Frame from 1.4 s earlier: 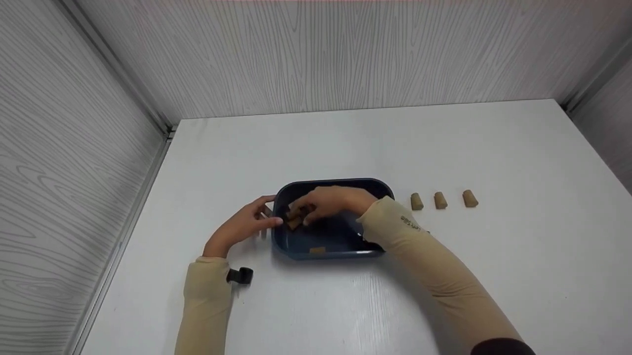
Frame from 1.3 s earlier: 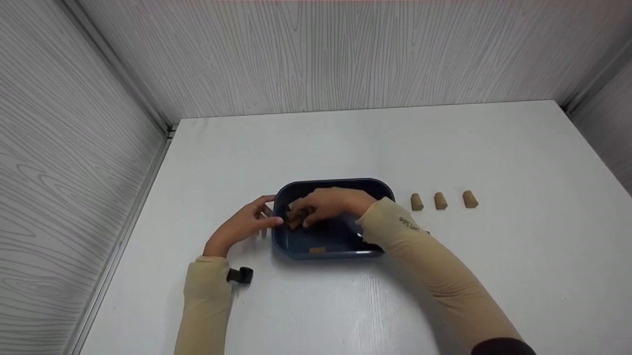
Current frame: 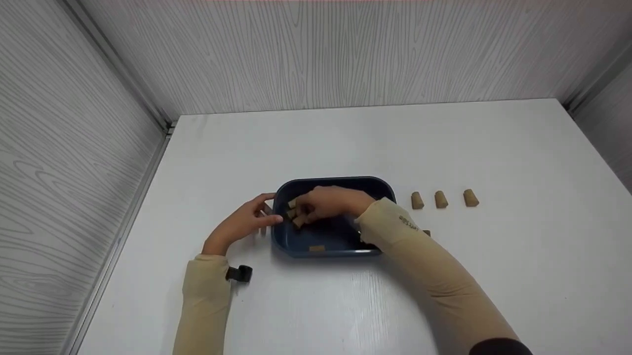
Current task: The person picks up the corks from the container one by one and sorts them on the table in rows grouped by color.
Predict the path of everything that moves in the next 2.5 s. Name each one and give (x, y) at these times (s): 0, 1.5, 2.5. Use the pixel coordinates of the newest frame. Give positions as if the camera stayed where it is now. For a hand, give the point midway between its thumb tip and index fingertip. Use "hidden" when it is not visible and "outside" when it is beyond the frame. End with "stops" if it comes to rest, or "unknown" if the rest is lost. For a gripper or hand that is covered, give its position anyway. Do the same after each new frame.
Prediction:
brown cork: (300, 220) (347, 185) (429, 194)
right hand: (298, 214) (349, 183) (428, 195)

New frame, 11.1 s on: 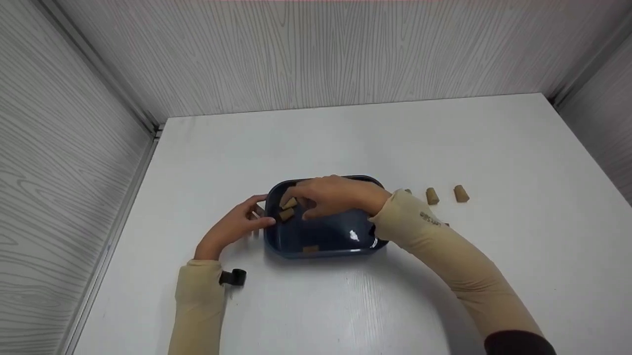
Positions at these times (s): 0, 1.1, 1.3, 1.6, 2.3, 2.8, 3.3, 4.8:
brown cork: (310, 248) (310, 248) (310, 249) (310, 249) (309, 235) (316, 211) (339, 194) (442, 208)
right hand: (291, 208) (306, 245) (306, 244) (306, 243) (303, 232) (310, 210) (334, 194) (434, 206)

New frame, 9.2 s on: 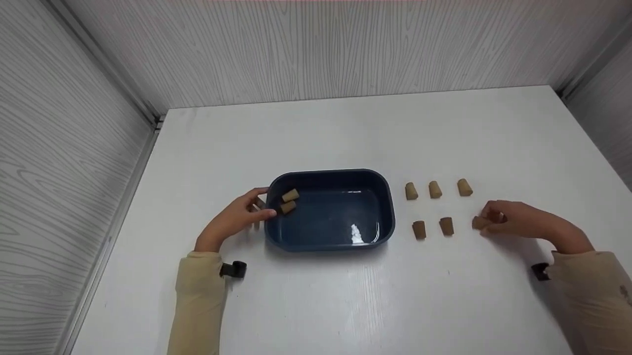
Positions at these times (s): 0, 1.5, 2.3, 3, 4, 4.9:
right hand: (476, 222) (476, 221) (473, 222) (473, 222) (472, 216) (435, 177)

